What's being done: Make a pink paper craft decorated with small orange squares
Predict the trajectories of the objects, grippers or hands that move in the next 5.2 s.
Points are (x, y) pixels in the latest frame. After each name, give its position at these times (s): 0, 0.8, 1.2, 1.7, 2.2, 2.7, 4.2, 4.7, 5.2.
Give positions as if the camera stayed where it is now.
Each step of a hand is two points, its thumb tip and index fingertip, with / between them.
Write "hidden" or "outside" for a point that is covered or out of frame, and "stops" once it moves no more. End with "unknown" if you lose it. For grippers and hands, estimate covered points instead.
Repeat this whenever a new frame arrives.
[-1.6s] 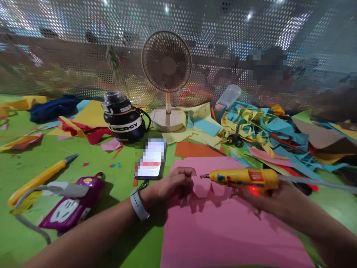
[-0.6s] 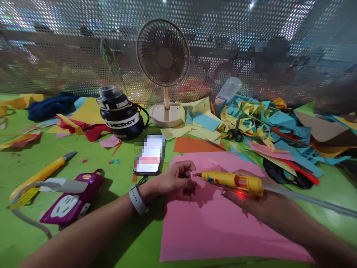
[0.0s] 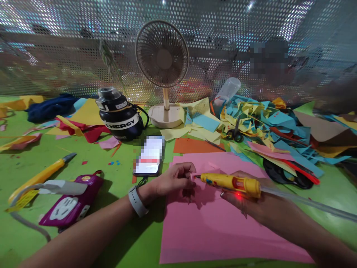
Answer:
yellow hot glue gun: (233, 184) (247, 166) (242, 161) (231, 168) (234, 166) (236, 166) (291, 192) (298, 198) (298, 198)
small folded pink paper piece: (204, 181) (207, 178) (212, 184) (208, 190) (209, 185) (210, 185) (216, 191) (212, 193) (203, 194)
left hand: (198, 188)/(193, 180) (197, 180)/(190, 180) (204, 183)/(190, 185) (203, 185)/(190, 187) (203, 181)/(193, 181) (203, 180)/(193, 180) (201, 188)/(188, 182) (198, 222)/(182, 193) (201, 234)/(183, 200)
right hand: (223, 193)/(218, 183) (232, 175)/(230, 179) (232, 165)/(223, 170) (215, 184)/(217, 177) (217, 178)/(221, 176) (218, 177)/(222, 176) (302, 202)/(290, 176) (273, 192)/(266, 195) (194, 229)/(197, 222)

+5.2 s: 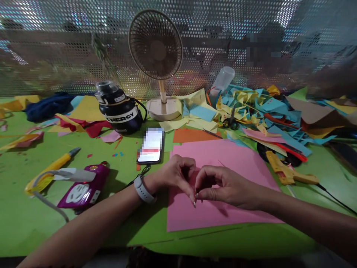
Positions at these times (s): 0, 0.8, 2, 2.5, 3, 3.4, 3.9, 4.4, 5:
small folded pink paper piece: (202, 173) (200, 173) (199, 174) (200, 173) (200, 162) (201, 161) (200, 162) (202, 161) (204, 164)
left hand: (201, 203)/(185, 180) (202, 198)/(185, 178) (203, 194)/(186, 179) (189, 180)/(191, 171) (203, 168)/(193, 170) (206, 165)/(196, 168) (206, 166)/(197, 169) (206, 165)/(198, 169) (206, 168)/(197, 172)
right hand: (195, 198)/(197, 193) (197, 190)/(201, 190) (198, 184)/(204, 186) (208, 163)/(212, 169) (202, 159)/(201, 164) (202, 158)/(204, 164) (200, 161)/(202, 164) (202, 157)/(202, 161) (200, 163)/(202, 164)

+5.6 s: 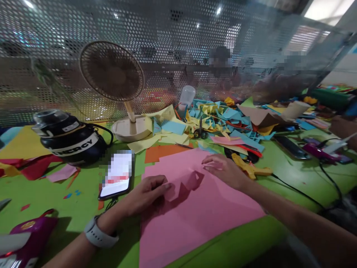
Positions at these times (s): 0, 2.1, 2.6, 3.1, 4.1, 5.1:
yellow hot glue gun: (247, 167) (206, 185) (199, 164) (199, 167) hidden (202, 182)
small folded pink paper piece: (183, 183) (173, 192) (182, 189) (181, 189) (173, 175) (172, 172)
left hand: (174, 184)/(163, 196) (173, 189)/(164, 189) (177, 189)/(170, 207) (177, 190)/(165, 203) (174, 183)/(162, 182) (176, 187)/(165, 186)
right hand: (205, 166)/(203, 167) (191, 199)/(191, 189) (184, 179)/(189, 174) (185, 179)/(188, 177) unknown

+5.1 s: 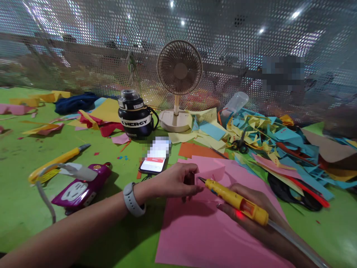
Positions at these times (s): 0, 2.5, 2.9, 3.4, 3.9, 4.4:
yellow hot glue gun: (237, 202) (245, 200) (235, 196) (248, 192) (261, 188) (301, 212)
small folded pink paper piece: (209, 176) (201, 162) (201, 163) (202, 166) stops
left hand: (210, 193)/(197, 186) (199, 172)/(190, 170) (199, 173)/(189, 171) (201, 176)/(190, 173) stops
right hand: (220, 203)/(228, 208) (233, 208)/(235, 208) (226, 205)/(234, 207) unknown

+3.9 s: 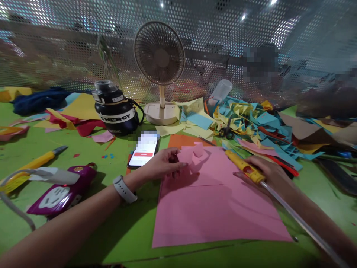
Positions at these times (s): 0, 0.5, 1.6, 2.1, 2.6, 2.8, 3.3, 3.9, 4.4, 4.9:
yellow hot glue gun: (245, 167) (278, 183) hidden hidden (275, 179) stops
small folded pink paper piece: (191, 155) (193, 154) (188, 147) (192, 154) (195, 159) (194, 159) (194, 159) (193, 160) (194, 161) (200, 172)
metal tweezers: (208, 141) (208, 141) hidden (225, 152) (212, 161) (210, 162) (210, 162) (210, 162) (210, 163) (207, 154)
tiny orange paper square: (197, 173) (197, 173) (197, 173) (197, 173) (197, 173) (197, 173) (197, 173) (197, 173) (199, 175) (190, 168)
left hand: (190, 165)/(183, 162) (191, 166)/(183, 163) (186, 160)/(175, 157) (188, 167)/(179, 161) (189, 173)/(182, 169) (188, 173)/(183, 168) (189, 172)/(182, 168) (188, 173)/(181, 168) (190, 172)/(182, 168) (195, 180)/(184, 173)
right hand: (241, 173)/(245, 168) (281, 192)/(274, 181) (216, 129)/(215, 128) (221, 149)/(225, 155) (207, 161)/(206, 163) (206, 163)/(205, 165) (205, 163)/(203, 166) (204, 163)/(204, 167) (205, 162)/(204, 168) (201, 153)/(201, 157)

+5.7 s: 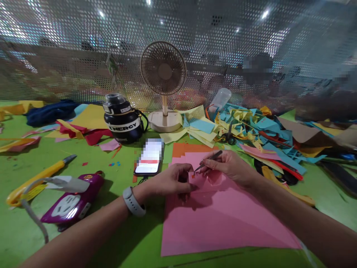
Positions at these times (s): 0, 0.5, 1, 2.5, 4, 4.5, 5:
yellow hot glue gun: (277, 181) (277, 181) (277, 181) (277, 181) (284, 189) (229, 163) hidden
small folded pink paper piece: (205, 181) (206, 181) (207, 182) (206, 167) (205, 160) (195, 159) (194, 160)
metal tweezers: (208, 162) (208, 162) (210, 163) (216, 158) (225, 171) (225, 171) hidden
tiny orange paper square: (193, 176) (193, 175) (194, 176) (201, 162) hidden hidden hidden
left hand: (202, 191)/(192, 182) (195, 184)/(191, 182) (196, 181)/(191, 183) (203, 172)/(197, 175) (194, 163)/(192, 165) (193, 160)/(191, 165) (195, 161)/(194, 168)
right hand: (201, 162)/(201, 166) (202, 162)/(201, 167) (205, 161)/(204, 165) (209, 163)/(207, 158) (303, 201)/(286, 184) (227, 176)/(217, 168) unknown

